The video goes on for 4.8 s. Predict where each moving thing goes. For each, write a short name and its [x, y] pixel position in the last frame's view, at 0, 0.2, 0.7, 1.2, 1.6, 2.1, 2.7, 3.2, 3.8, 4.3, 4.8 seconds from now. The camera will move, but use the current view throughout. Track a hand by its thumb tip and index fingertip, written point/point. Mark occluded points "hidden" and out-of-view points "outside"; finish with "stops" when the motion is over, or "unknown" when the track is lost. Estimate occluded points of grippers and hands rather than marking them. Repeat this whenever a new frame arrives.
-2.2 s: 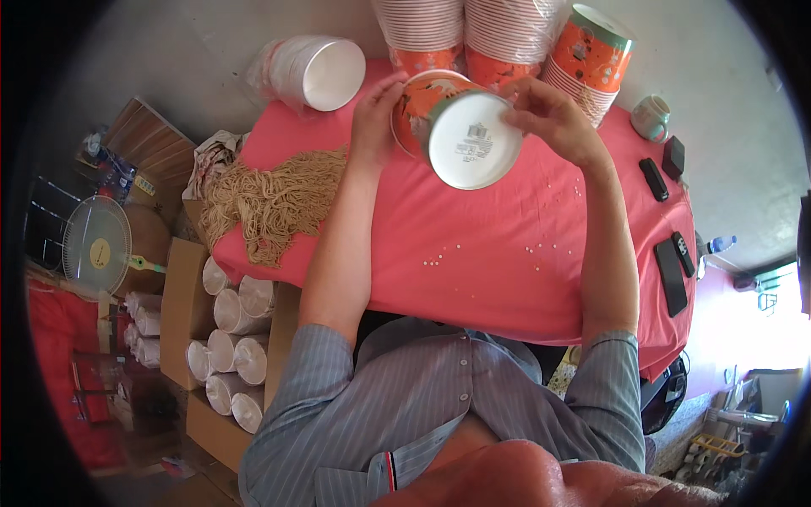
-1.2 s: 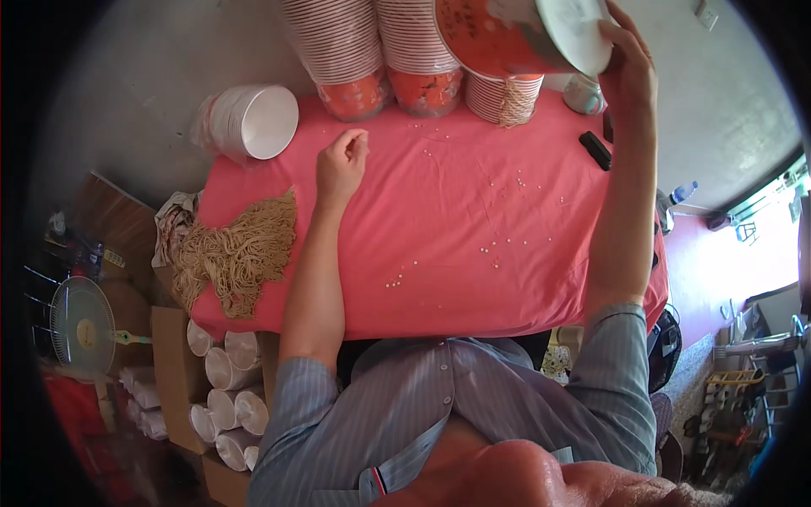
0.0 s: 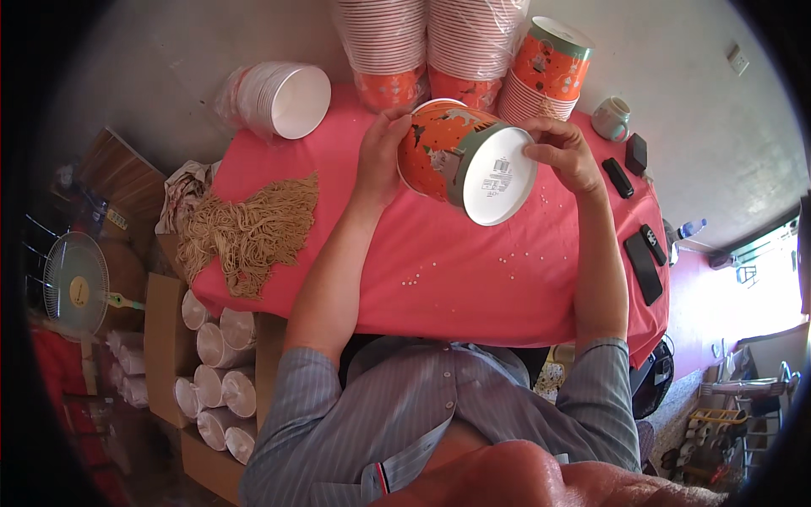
orange printed paper bucket: [464, 160] [462, 163] [468, 178] [602, 40] [560, 39] [553, 51] [552, 63] [570, 65] [551, 68] stops
plastic-wrapped stack of paper buckets: [275, 100] [275, 100] [275, 100] [275, 100] [275, 100] [275, 100] [275, 100] [275, 100] [275, 100] [275, 100] [277, 117]
left hand: [403, 114]/[413, 113] [404, 117]/[417, 119] [412, 131]/[415, 132] [430, 143]/[428, 134] [416, 148]/[415, 140] [419, 147]/[419, 139] [421, 147]/[422, 139] [426, 148]/[426, 141] [429, 154]/[430, 147] [435, 149]/[438, 143] [279, 126]/[279, 127]
right hand: [529, 158]/[517, 132] [520, 156]/[510, 133] [520, 160]/[507, 136] [672, 47]/[657, 26] [602, 17]/[601, 20] [590, 25]/[590, 29] [588, 34]/[587, 40] [594, 41]/[609, 33] [384, 311]/[393, 296] [403, 366]/[385, 365] [391, 333]/[388, 318]

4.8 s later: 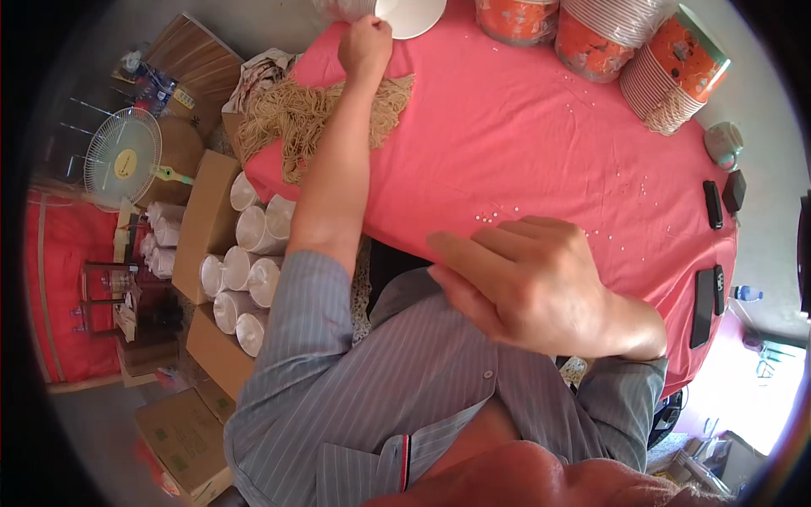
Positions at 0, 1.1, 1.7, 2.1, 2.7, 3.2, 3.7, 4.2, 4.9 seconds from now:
orange printed paper bucket: [409, 13] outside [432, 5] [472, 45] [497, 70] [512, 78] [513, 79] [516, 83] [522, 82]
plastic-wrapped stack of paper buckets: [383, 11] outside outside [389, 5] outside stops
piece of tan twine: hidden hidden hidden hidden hidden hidden hidden [351, 122] [381, 139]
left hand: [382, 22]/[381, 24] [391, 26]/[389, 28] [399, 29]/[396, 29] [390, 26]/[389, 26] [346, 35]/[350, 35] [338, 135]/[339, 130] [339, 128]/[340, 123] [345, 112]/[346, 105] [380, 112]/[383, 106]
right hand: [457, 272]/[459, 254] [400, 34]/[407, 33] [417, 40]/[427, 38] [513, 76]/[513, 68] [545, 101]/[533, 89] [553, 103]/[542, 89] [549, 108]/[538, 98] [557, 112]/[545, 100] [535, 105]/[527, 91]

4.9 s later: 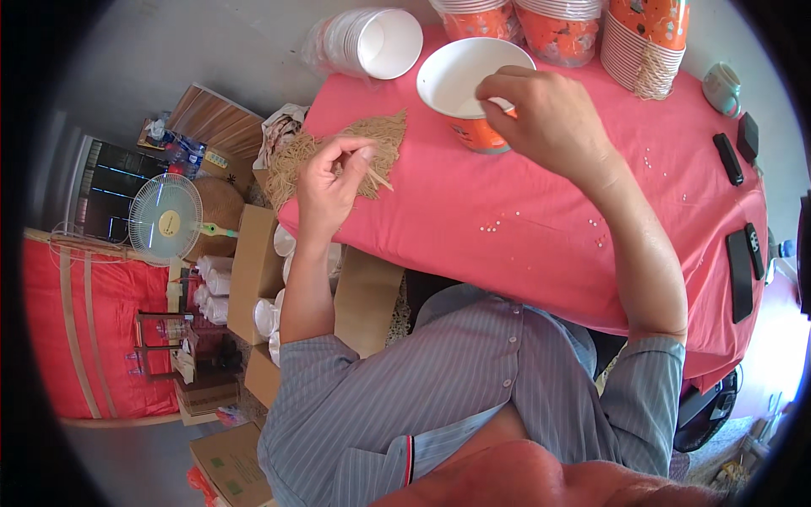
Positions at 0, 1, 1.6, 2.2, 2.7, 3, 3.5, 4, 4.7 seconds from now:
piece of tan twine: [375, 175] [444, 195] [379, 168] [364, 164] [372, 142] [412, 153] [438, 138] [554, 128] [599, 203]
left hand: [369, 152]/[370, 147] [434, 196]/[433, 188] [322, 152]/[321, 145] [313, 138]/[312, 133] [355, 129]/[353, 120] [409, 159]/[413, 147] [469, 176]/[469, 159] [389, 151]/[391, 139] [500, 146]/[495, 111]
right hand: [493, 110]/[485, 99] [442, 200]/[441, 196] [452, 194]/[462, 198] [445, 202]/[451, 201] [422, 177]/[410, 167] [431, 158]/[417, 152] [521, 63]/[494, 25] [577, 68]/[560, 36] [534, 137]/[515, 107]

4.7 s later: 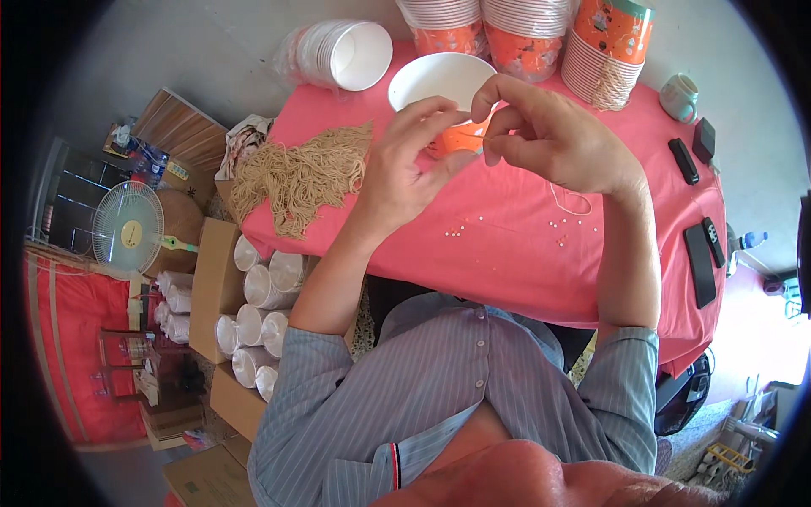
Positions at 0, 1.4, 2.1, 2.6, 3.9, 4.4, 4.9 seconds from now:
orange printed paper bucket: [446, 99] [433, 106] [430, 112] [433, 112] [430, 124] stops
piece of tan twine: [561, 200] [559, 177] [517, 171] [515, 170] [517, 166] [529, 159] [526, 146]
left hand: [468, 152]/[465, 120] [425, 127]/[426, 115] [428, 131]/[427, 123] [436, 131]/[432, 123] [417, 88]/[417, 88] [462, 77]/[468, 62] [469, 89]/[474, 90]
right hand: [501, 143]/[484, 115] [509, 69]/[510, 71] [471, 110]/[472, 109] [473, 110]/[475, 109] [467, 118]/[466, 116] [463, 85]/[458, 93] [482, 67]/[469, 78]

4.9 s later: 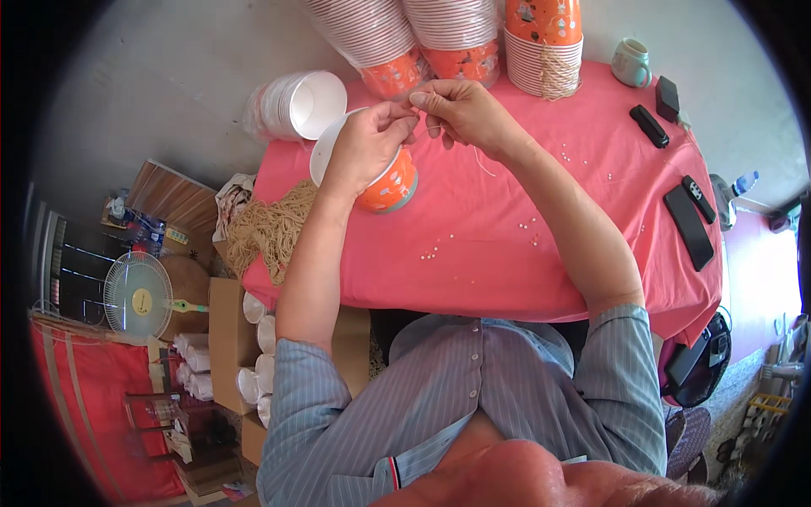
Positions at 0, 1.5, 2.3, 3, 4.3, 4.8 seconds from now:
piece of tan twine: [476, 157] [423, 150] [412, 146] [421, 157] [400, 126] [394, 122]
left hand: [410, 118]/[417, 117] [409, 109]/[410, 120] [397, 115]/[402, 123] [403, 125]/[409, 128] [386, 126]/[382, 131] [384, 100]/[385, 100]
right hand: [415, 94]/[408, 107] [435, 110]/[437, 109] [418, 142]/[418, 139] [409, 114]/[404, 113] [417, 117]/[417, 111] [417, 121]/[419, 118]

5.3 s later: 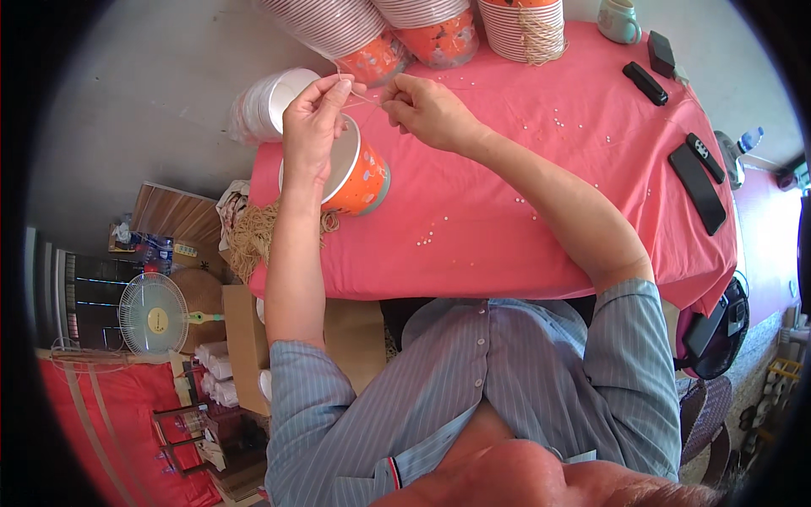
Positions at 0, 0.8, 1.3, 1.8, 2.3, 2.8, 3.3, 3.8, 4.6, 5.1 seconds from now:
piece of tan twine: [365, 103] [381, 104] [383, 110] [382, 112] [375, 118] [385, 116] [385, 113] [380, 116] [392, 121] [396, 122]
left hand: [345, 81]/[352, 81] [372, 108]/[375, 105] [376, 114]/[380, 106] [376, 115]/[379, 107] [358, 110]/[366, 105] [381, 123]/[377, 121] [378, 112]/[385, 95] [362, 129]/[353, 106] [397, 134]/[392, 129] [400, 127]/[399, 128]

